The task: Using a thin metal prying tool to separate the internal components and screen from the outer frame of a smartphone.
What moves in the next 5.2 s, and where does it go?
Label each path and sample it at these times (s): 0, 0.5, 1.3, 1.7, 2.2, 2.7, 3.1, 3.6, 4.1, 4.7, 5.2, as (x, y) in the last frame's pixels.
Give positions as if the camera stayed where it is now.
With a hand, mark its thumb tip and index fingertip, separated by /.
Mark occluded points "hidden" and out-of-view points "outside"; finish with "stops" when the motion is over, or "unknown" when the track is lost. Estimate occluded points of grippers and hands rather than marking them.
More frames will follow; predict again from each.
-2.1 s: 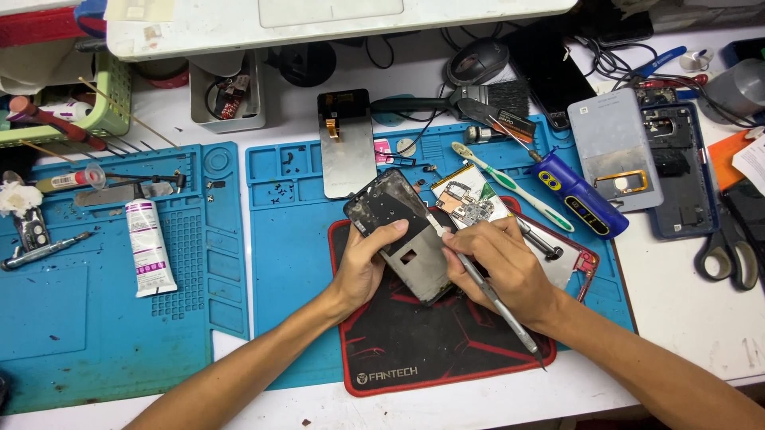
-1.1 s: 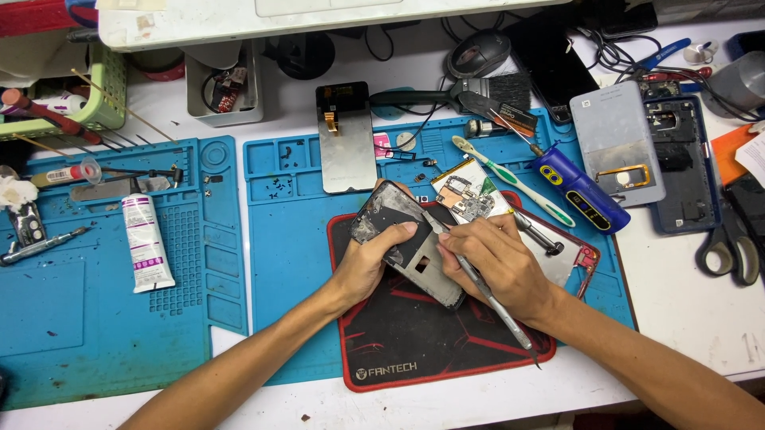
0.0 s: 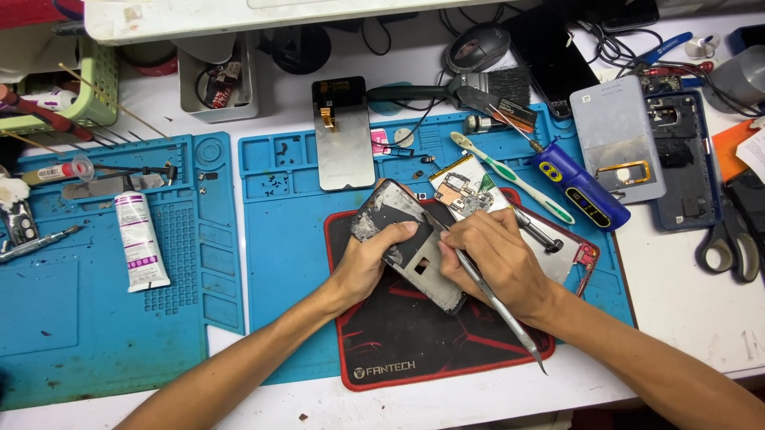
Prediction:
gray and black smartphone frame: (411, 246) (423, 256) (420, 254) (420, 256) (420, 256) (419, 256) (422, 263) stops
thin silver metal prying tool: (485, 290) (482, 286) (485, 291) (489, 281) (510, 281) (503, 282) (502, 272) (505, 286) (509, 291) (513, 295) (508, 286)
left hand: (414, 221)/(419, 221) (427, 234)/(434, 234) (422, 231)/(427, 231) (424, 232)/(431, 232) (420, 235)/(427, 237) (421, 232)/(431, 230) (427, 239)/(435, 242) (417, 236)/(424, 230) (419, 234)/(426, 229) (419, 233)/(423, 233) (419, 238)/(427, 236)
right hand: (440, 240)/(446, 247) (439, 233)/(443, 238) (448, 242)/(451, 251) (452, 236)/(453, 232) (453, 242)/(458, 238) (450, 240)/(452, 242) (450, 231)/(455, 232) (453, 248)/(456, 247) (451, 250)/(457, 255) (454, 248)/(461, 257) (449, 239)/(453, 244)

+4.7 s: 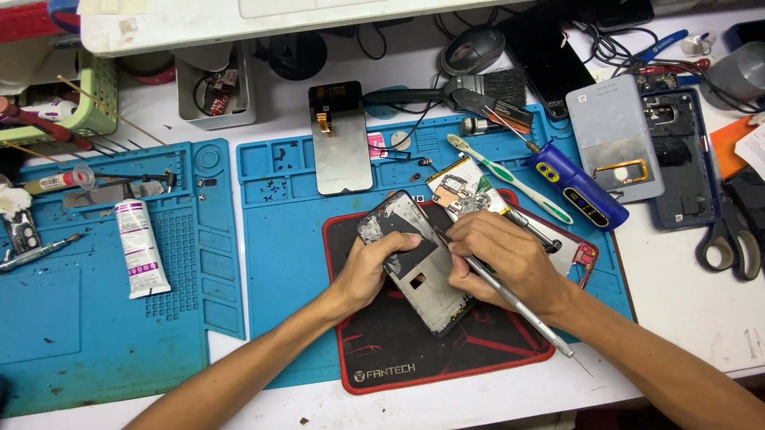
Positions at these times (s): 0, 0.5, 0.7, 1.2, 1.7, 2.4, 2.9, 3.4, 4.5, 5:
thin silver metal prying tool: (509, 296) (505, 288) (497, 277) (502, 288) stops
left hand: (416, 236)/(420, 236) (416, 241)/(424, 239) (423, 247)/(431, 245) (421, 234)/(434, 242) (422, 239)/(431, 235) (421, 243)/(426, 237) (427, 247)/(432, 241) (427, 250)/(432, 246) (426, 247)/(429, 243) (426, 241)/(431, 233)
right hand: (449, 251)/(457, 260) (444, 241)/(449, 246) (445, 231)/(446, 237) (445, 246)/(451, 249) (444, 245)/(450, 250) (444, 245)/(451, 250) (443, 242)/(448, 247) stops

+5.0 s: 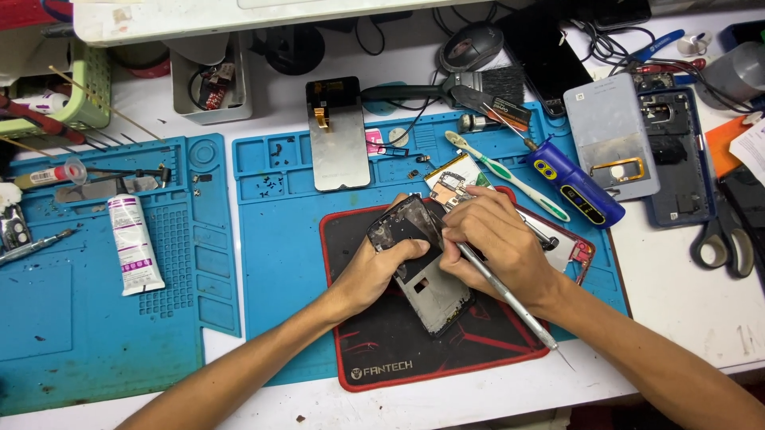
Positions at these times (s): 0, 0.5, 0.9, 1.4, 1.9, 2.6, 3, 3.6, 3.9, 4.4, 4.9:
gray and black smartphone frame: (420, 266) (421, 269) (421, 265) (420, 267) (421, 270) (420, 268) (421, 268) (420, 268) (412, 250) (406, 246) (405, 248)
thin silver metal prying tool: (498, 288) (494, 281) (498, 285) (496, 287) (493, 276) (495, 283) (501, 295) (497, 293) (506, 286) (481, 290) (479, 290)
left hand: (425, 237)/(430, 230) (426, 247)/(433, 240) (425, 248)/(430, 243) (423, 245)/(427, 242) (427, 248)/(432, 243) (425, 247)/(427, 245) (428, 248)/(432, 243) (426, 251)/(427, 245) (412, 228)/(417, 224) (403, 222)/(408, 218) (407, 223)/(412, 217)
right hand: (444, 234)/(449, 240) (442, 233)/(447, 238) (445, 238)/(449, 243) (442, 239)/(448, 244) (439, 229)/(443, 236) (442, 233)/(447, 240) (444, 243)/(452, 249) (442, 245)/(449, 248) (447, 242)/(447, 236) (443, 249)/(443, 251) (442, 248)/(444, 256)

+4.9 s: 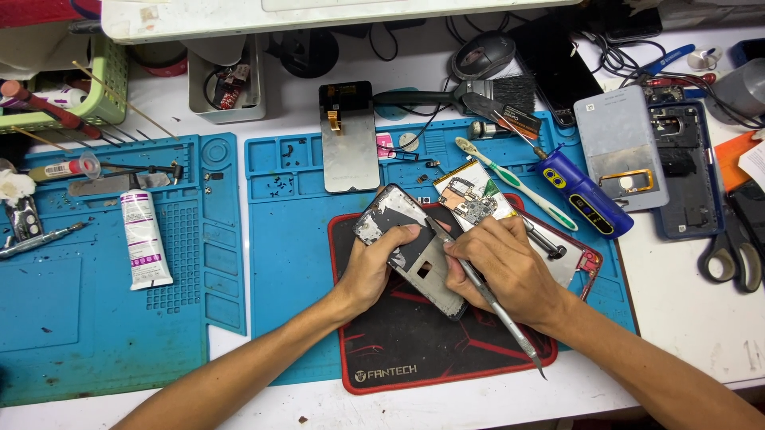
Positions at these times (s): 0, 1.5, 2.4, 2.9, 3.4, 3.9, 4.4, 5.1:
gray and black smartphone frame: (414, 251) (421, 258) (429, 269) (424, 261) stops
left hand: (416, 227)/(421, 221) (426, 231)/(429, 228) (435, 242)/(442, 235) (428, 235)/(436, 235) (427, 236)/(438, 235) (434, 238)/(445, 240) (424, 235)/(431, 232) (429, 235)/(439, 237)
right hand: (451, 252)/(453, 260) (447, 246)/(452, 254) (447, 239)/(450, 246) (450, 248)/(451, 251) (447, 247)/(450, 251) stops

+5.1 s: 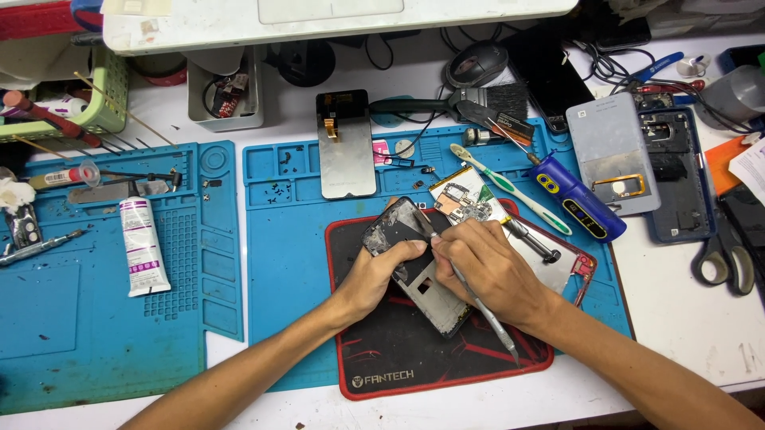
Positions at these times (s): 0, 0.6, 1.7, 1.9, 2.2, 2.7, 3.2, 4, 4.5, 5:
gray and black smartphone frame: (421, 266) (422, 266) (425, 281) (423, 280) (423, 277) (423, 279) (408, 292) (424, 283) (423, 281) (422, 276)
thin silver metal prying tool: (471, 291) (471, 293) (497, 273) (500, 282) (492, 288) (489, 287) (522, 268) (490, 295) (480, 298) (480, 293)
left hand: (425, 241)/(435, 243) (425, 239)/(435, 243) (433, 246)/(443, 250) (437, 246)/(448, 250) (431, 248)/(443, 251) (432, 254)/(434, 245) (425, 265)/(421, 259) (430, 256)/(439, 256) (429, 255)/(439, 245) (430, 257)/(434, 249)
right hand: (440, 250)/(444, 258) (442, 252)/(447, 260) (460, 226)/(460, 221) (453, 239)/(453, 235) (447, 246)/(452, 241) (448, 243)/(454, 246) (457, 240)/(463, 242) (450, 253)/(453, 258) (448, 255)/(449, 254) (446, 251)/(448, 252)

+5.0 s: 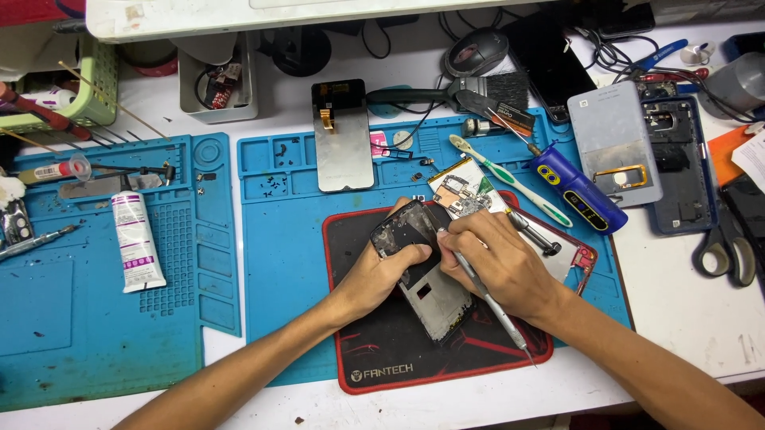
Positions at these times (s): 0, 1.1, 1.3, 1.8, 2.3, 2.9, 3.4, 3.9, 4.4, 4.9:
thin silver metal prying tool: (480, 288) (514, 283) (497, 296) (490, 293) stops
left hand: (430, 252)/(433, 243) (422, 252)/(420, 245) (427, 253)/(431, 245) (433, 248)/(444, 224) (436, 251)/(444, 226) (430, 252)/(436, 231) (430, 253)/(436, 235) (432, 251)/(439, 247) (423, 250)/(431, 249) (429, 253)/(438, 237)

